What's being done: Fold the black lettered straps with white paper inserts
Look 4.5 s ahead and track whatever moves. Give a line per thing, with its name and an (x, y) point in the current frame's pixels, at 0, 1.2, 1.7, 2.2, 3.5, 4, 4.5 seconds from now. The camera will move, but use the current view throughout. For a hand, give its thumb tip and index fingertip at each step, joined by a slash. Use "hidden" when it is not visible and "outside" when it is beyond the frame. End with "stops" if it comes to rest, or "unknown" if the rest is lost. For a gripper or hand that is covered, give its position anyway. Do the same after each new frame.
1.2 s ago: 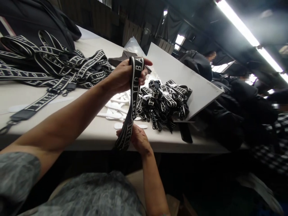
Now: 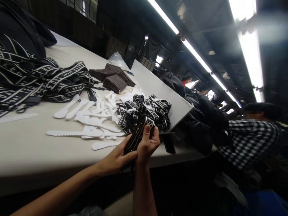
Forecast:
black lettered strap: (136, 137) (114, 127) outside (23, 127) outside outside outside
white paper strip: hidden hidden (84, 121) (90, 111) (46, 108) (63, 105) (79, 101)
left hand: (138, 151)/(140, 132) (106, 146)/(107, 125) outside/(11, 135) (9, 128)/(33, 129) outside/(12, 156) unknown
right hand: (147, 125)/(144, 128) (123, 116)/(121, 116) (79, 123)/(85, 120) (93, 98)/(93, 105) (31, 114)/(37, 119) unknown

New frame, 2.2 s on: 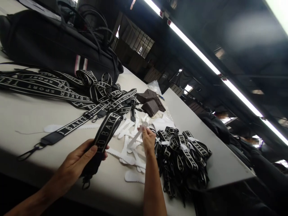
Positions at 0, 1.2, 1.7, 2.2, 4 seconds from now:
black lettered strap: (102, 144) (84, 157) (78, 160) (71, 163) hidden
white paper strip: (136, 137) (114, 129) (126, 130) (139, 132) outside
left hand: (98, 145)/(103, 145) (80, 165)/(87, 166) unknown
right hand: (143, 126)/(139, 130) (105, 131)/(106, 135) unknown

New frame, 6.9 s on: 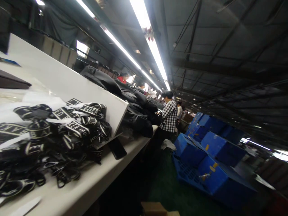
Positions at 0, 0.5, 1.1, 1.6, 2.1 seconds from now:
black lettered strap: hidden outside outside outside (79, 108)

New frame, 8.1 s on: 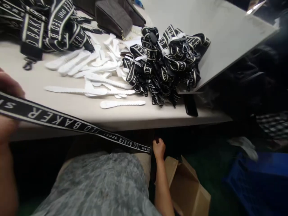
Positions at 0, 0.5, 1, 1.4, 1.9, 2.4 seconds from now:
black lettered strap: (76, 125) (124, 143) (166, 136) (146, 97) (128, 104) (119, 92)
right hand: (150, 141)/(149, 141) (182, 161)/(170, 153) (187, 135)/(177, 132) (163, 95)/(158, 99) (135, 111)/(131, 114) (128, 118)/(123, 123)

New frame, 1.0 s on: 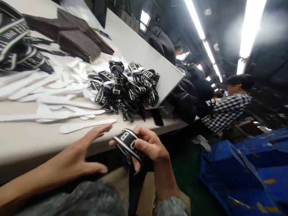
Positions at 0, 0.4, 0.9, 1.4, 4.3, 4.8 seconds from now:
black lettered strap: (128, 146) (112, 118) (95, 125) (86, 116) hidden hidden
left hand: (113, 165)/(117, 133) (115, 114)/(118, 119) (106, 91)/(113, 91) (89, 76)/(90, 73) unknown
right hand: (141, 141)/(138, 141) (124, 115)/(123, 118) (103, 131)/(100, 134) (96, 139)/(90, 145) (67, 112)/(70, 111) (66, 104)/(71, 102)

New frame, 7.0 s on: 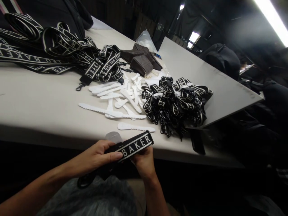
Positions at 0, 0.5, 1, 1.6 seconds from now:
black lettered strap: (122, 153) (123, 156) (96, 147) (107, 148)
white paper strip: (115, 139) (121, 137) (149, 136) (117, 154)
left hand: (124, 153)/(123, 157) (124, 155)/(129, 153) (102, 145)/(108, 143) (110, 143)/(114, 144)
right hand: (124, 152)/(125, 144) (127, 153)/(130, 152) (145, 140)/(151, 144) (112, 142)/(120, 143)

